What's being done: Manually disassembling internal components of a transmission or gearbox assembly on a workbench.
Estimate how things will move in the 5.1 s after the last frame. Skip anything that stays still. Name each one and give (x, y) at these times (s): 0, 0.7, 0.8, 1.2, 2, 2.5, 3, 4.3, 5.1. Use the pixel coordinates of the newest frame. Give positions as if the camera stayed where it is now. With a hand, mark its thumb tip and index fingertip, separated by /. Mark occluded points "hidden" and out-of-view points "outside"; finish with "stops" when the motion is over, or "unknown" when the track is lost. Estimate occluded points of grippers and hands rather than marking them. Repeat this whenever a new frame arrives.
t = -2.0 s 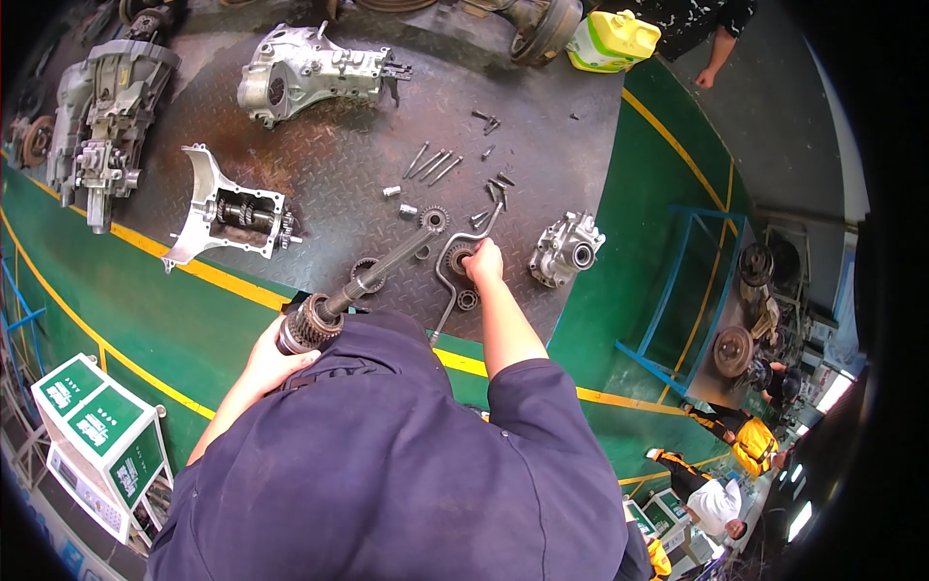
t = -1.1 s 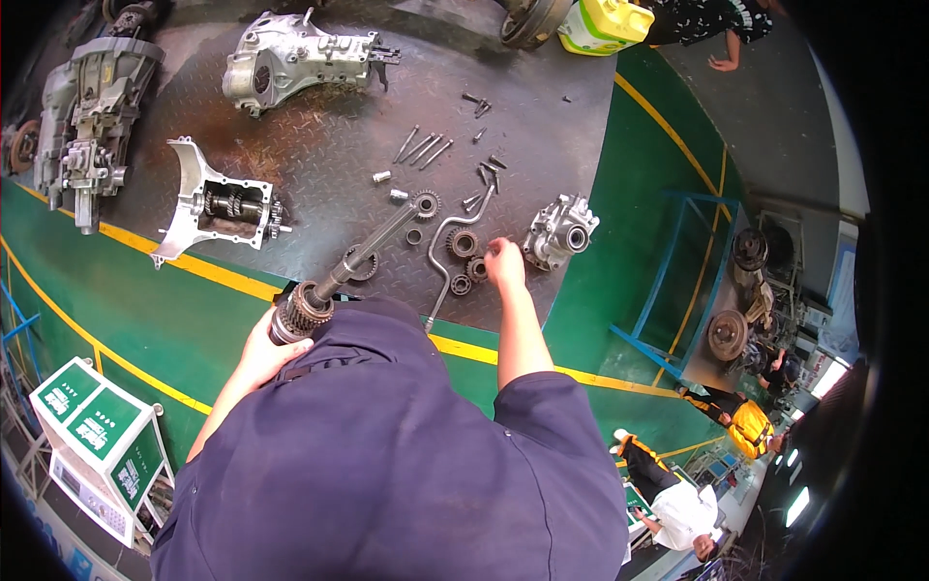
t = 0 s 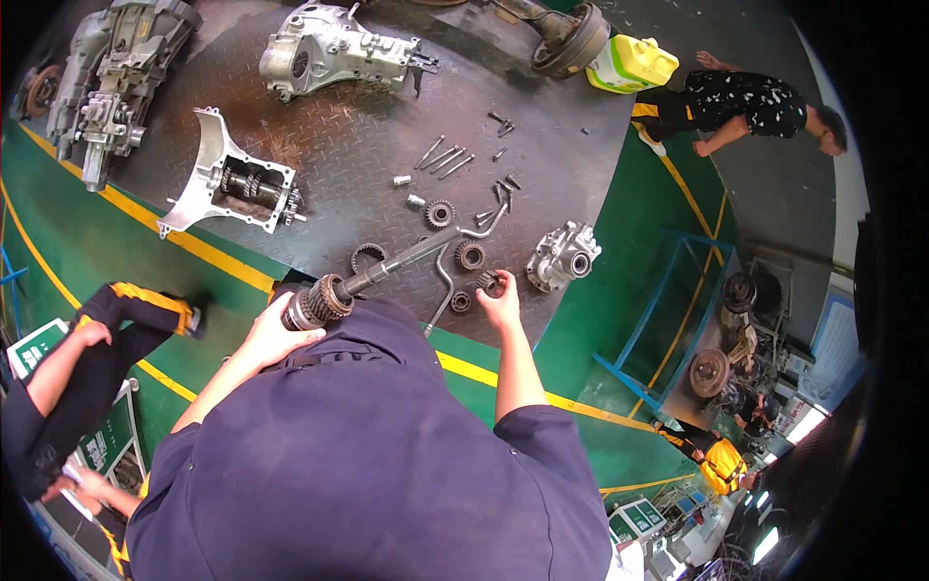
splined transmission shaft with gears: (357, 283) (374, 287) (381, 284) (405, 280) (403, 288) (334, 271) (324, 270) (352, 290) (389, 279)
small splined hub gear: (491, 282) (457, 257) (427, 269) (383, 285) (373, 298) (310, 290) (305, 291) (329, 301) (360, 293)
internally toothed synchronizer sleeve ring: (369, 260) (369, 260) (369, 260) (369, 260) (369, 260) (369, 260) (369, 260) (414, 251) (355, 299)
left hand: (322, 335)/(306, 305) (332, 331)/(317, 297) (335, 331)/(319, 297) (346, 330)/(329, 293) (349, 336)/(334, 297) (302, 335)/(286, 304) (299, 339)/(283, 309) (311, 344)/(292, 314) (333, 337)/(317, 301)
right hand: (477, 291)/(496, 271) (457, 279)/(492, 212) (429, 291)/(467, 220) (386, 309)/(418, 243) (407, 311)/(418, 266) (457, 315)/(474, 289) (451, 270)/(485, 248) (419, 271)/(452, 202) (370, 327)/(391, 245)

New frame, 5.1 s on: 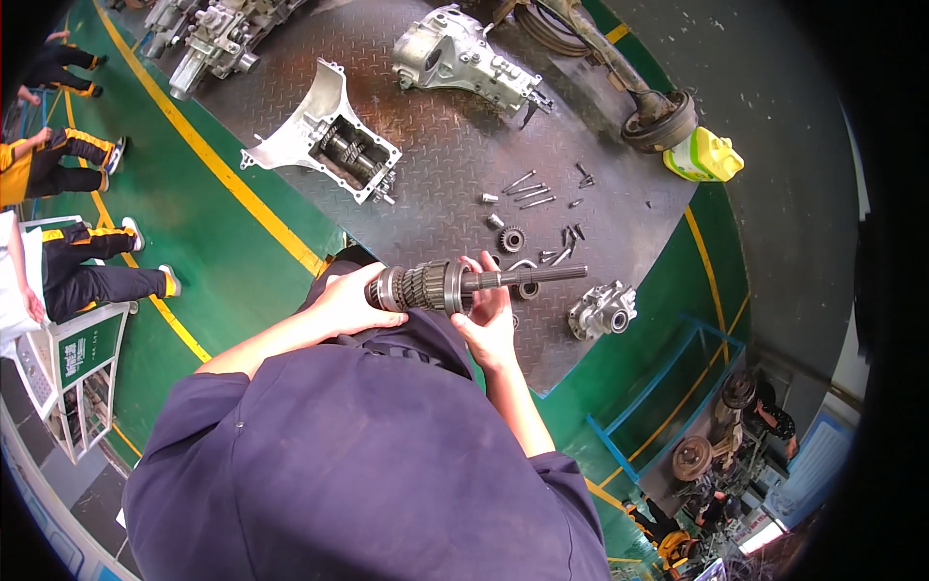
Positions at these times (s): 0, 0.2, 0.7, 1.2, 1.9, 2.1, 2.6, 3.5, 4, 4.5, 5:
splined transmission shaft with gears: (470, 282) (475, 284) (469, 290) (429, 279) (418, 280) (418, 276) (412, 278) (423, 276) stops
small splined hub gear: (436, 286) (439, 285) (431, 293) (428, 296) (426, 298) (424, 293) (422, 294) (425, 289) (423, 291) (430, 296) (406, 291)
internally toothed synchronizer sleeve ring: (456, 286) (460, 282) (454, 291) (447, 306) (447, 305) (446, 298) (441, 297) (439, 293) (433, 297) (443, 302) (411, 294)
left hand: (400, 319)/(392, 281) (400, 318)/(392, 278) (399, 327)/(393, 288) (382, 334)/(388, 284) (373, 335)/(384, 285) (374, 333)/(385, 284) (370, 332)/(381, 287) (377, 330)/(386, 288) (382, 329)/(392, 286) (386, 332)/(392, 287) (377, 334)/(383, 286)
right hand: (451, 318)/(486, 252) (450, 307)/(486, 247) (440, 321)/(482, 251) (413, 340)/(462, 258) (408, 332)/(452, 255) (407, 324)/(451, 252) (398, 317)/(440, 263) (400, 302)/(442, 267) (396, 310)/(435, 267) (404, 328)/(450, 265) (504, 293)/(535, 273)

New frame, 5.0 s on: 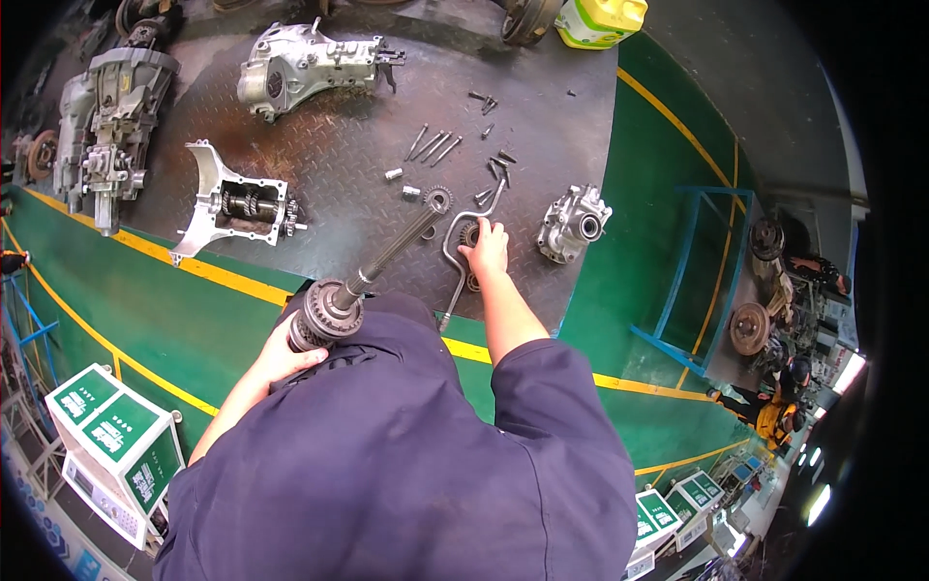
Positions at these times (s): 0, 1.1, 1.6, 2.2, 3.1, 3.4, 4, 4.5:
splined transmission shaft with gears: (353, 288) (389, 286) (393, 274) (394, 306) (333, 340) (346, 344) (325, 328) (330, 353)
small splined hub gear: (338, 305) (371, 297) hidden hidden hidden hidden hidden (307, 345)
internally toothed synchronizer sleeve ring: (332, 309) (363, 302) (366, 292) (339, 308) (293, 331) (298, 331) (272, 321) (299, 343)
large toothed gear with bronze cone: (473, 234) (408, 248) (374, 277) (251, 342) (169, 359) (174, 363) (200, 365) (380, 441)
left hand: (325, 358)/(320, 310) (345, 349)/(337, 309) (344, 344)/(334, 307) (325, 349)/(329, 295) (281, 360)/(287, 322) (285, 353)/(290, 320) (274, 345)/(284, 308) (277, 355)/(280, 331)
right hand: (462, 252)/(482, 218) (434, 274)/(442, 180) (370, 315)/(391, 238) (280, 383)/(322, 240) (197, 398)/(214, 309) (205, 391)/(226, 304) (227, 363)/(250, 304) (384, 408)/(438, 406)

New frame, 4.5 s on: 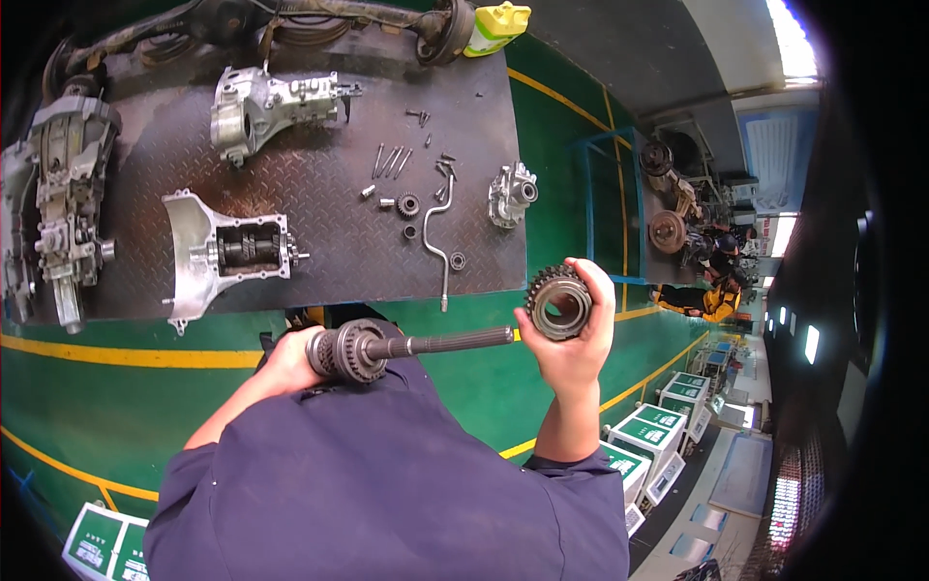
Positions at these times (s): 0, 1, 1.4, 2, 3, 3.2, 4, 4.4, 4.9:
splined transmission shaft with gears: (392, 347) (444, 294) (432, 345) (374, 391) (322, 252) (364, 192) (469, 197) (466, 237) (449, 290)
small splined hub gear: (367, 350) hidden hidden hidden hidden hidden hidden (449, 254) (434, 300)
internally toothed synchronizer sleeve ring: (359, 352) (386, 314) (376, 349) (326, 374) (334, 259) (337, 236) (437, 237) (443, 261) (428, 304)
large toothed gear with bronze cone: (559, 304) (428, 296) (403, 355) (345, 389) (322, 271) (363, 205) (455, 212) (534, 175) (557, 198)
left hand: (340, 372)/(334, 348) (368, 352)/(368, 321) (373, 373)/(373, 331) (349, 381)/(357, 350) (349, 318)/(342, 274) (360, 288)/(350, 248) (425, 305)/(411, 278) (429, 318)/(416, 292) (422, 345)/(413, 312)
right hand: (521, 314)/(578, 265) (471, 397)/(532, 338) (372, 406)/(383, 317) (336, 441)/(329, 334) (424, 321)/(414, 258) (415, 233)/(402, 158) (472, 242)/(455, 187) (589, 201)/(543, 159) (576, 192)/(555, 188)

